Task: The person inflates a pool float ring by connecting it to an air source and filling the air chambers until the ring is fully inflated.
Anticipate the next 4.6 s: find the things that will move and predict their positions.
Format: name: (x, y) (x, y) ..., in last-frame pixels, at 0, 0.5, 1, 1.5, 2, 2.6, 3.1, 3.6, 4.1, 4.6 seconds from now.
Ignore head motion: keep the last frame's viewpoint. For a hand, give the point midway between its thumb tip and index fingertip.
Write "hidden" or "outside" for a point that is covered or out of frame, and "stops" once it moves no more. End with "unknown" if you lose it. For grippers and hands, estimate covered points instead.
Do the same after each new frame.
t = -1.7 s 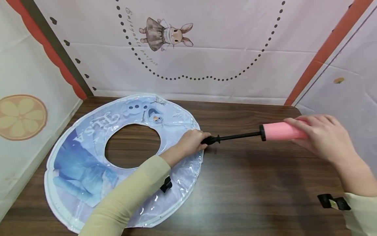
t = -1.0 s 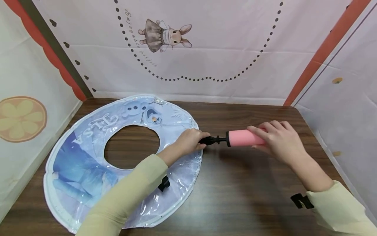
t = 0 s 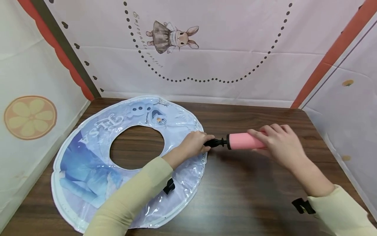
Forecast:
pink and black hand air pump: (243, 141) (269, 136) (238, 141) (270, 138) (238, 140) (268, 136) (238, 140) (267, 134) (238, 136) (269, 136)
right hand: (248, 141) (282, 137) (245, 141) (287, 140) (244, 140) (285, 138) (245, 139) (283, 136) (245, 134) (286, 136)

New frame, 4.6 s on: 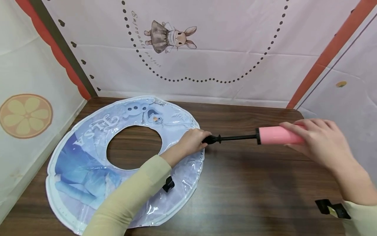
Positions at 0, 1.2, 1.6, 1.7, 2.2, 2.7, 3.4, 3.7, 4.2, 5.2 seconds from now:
pink and black hand air pump: (265, 136) (258, 138) (234, 144) (233, 141) (258, 139) (232, 138) (240, 137) (230, 137) (263, 135) (267, 133)
right hand: (281, 135) (269, 138) (239, 145) (240, 143) (272, 138) (237, 136) (249, 134) (236, 135) (282, 135) unknown

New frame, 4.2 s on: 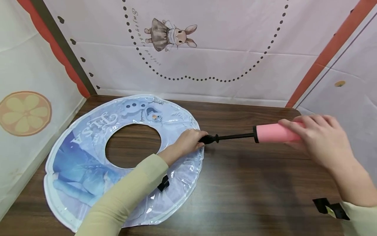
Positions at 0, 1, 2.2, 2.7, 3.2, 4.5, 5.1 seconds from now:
pink and black hand air pump: (263, 134) (267, 132) (262, 136) (233, 140) (267, 132) (239, 136) (249, 135)

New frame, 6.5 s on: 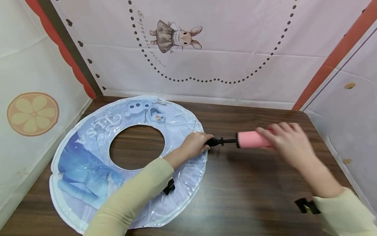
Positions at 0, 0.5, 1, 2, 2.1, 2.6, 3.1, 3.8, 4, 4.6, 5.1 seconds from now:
pink and black hand air pump: (249, 140) (243, 139) (257, 137) (266, 136) (251, 139) (241, 137) (259, 136) (251, 136) (267, 135) (238, 140) (264, 135)
right hand: (262, 138) (251, 138) (274, 135) (283, 137) (268, 136) (249, 136) (276, 133) (265, 135) (282, 137) (245, 139) (281, 135)

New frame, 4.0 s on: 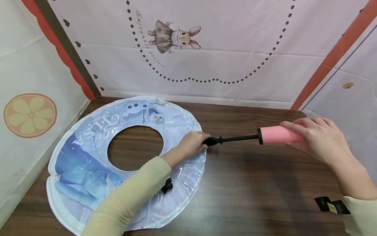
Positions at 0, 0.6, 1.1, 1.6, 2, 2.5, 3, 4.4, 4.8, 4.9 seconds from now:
pink and black hand air pump: (266, 135) (237, 140) (263, 135) (235, 139) (262, 134) (236, 138) (251, 135) (252, 138) (234, 137) (237, 138)
right hand: (281, 137) (243, 139) (280, 135) (241, 137) (276, 133) (243, 136) (267, 135) (266, 137) (240, 137) (243, 137)

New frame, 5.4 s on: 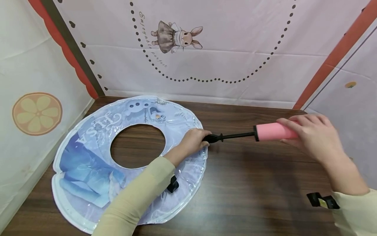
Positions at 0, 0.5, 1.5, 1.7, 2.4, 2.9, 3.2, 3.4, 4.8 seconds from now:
pink and black hand air pump: (263, 132) (235, 135) (236, 135) (239, 135) (242, 135) (243, 138) (262, 133) (256, 135) (247, 136)
right hand: (272, 132) (241, 135) (242, 134) (246, 134) (250, 133) (250, 137) (273, 135) (267, 134) (258, 134)

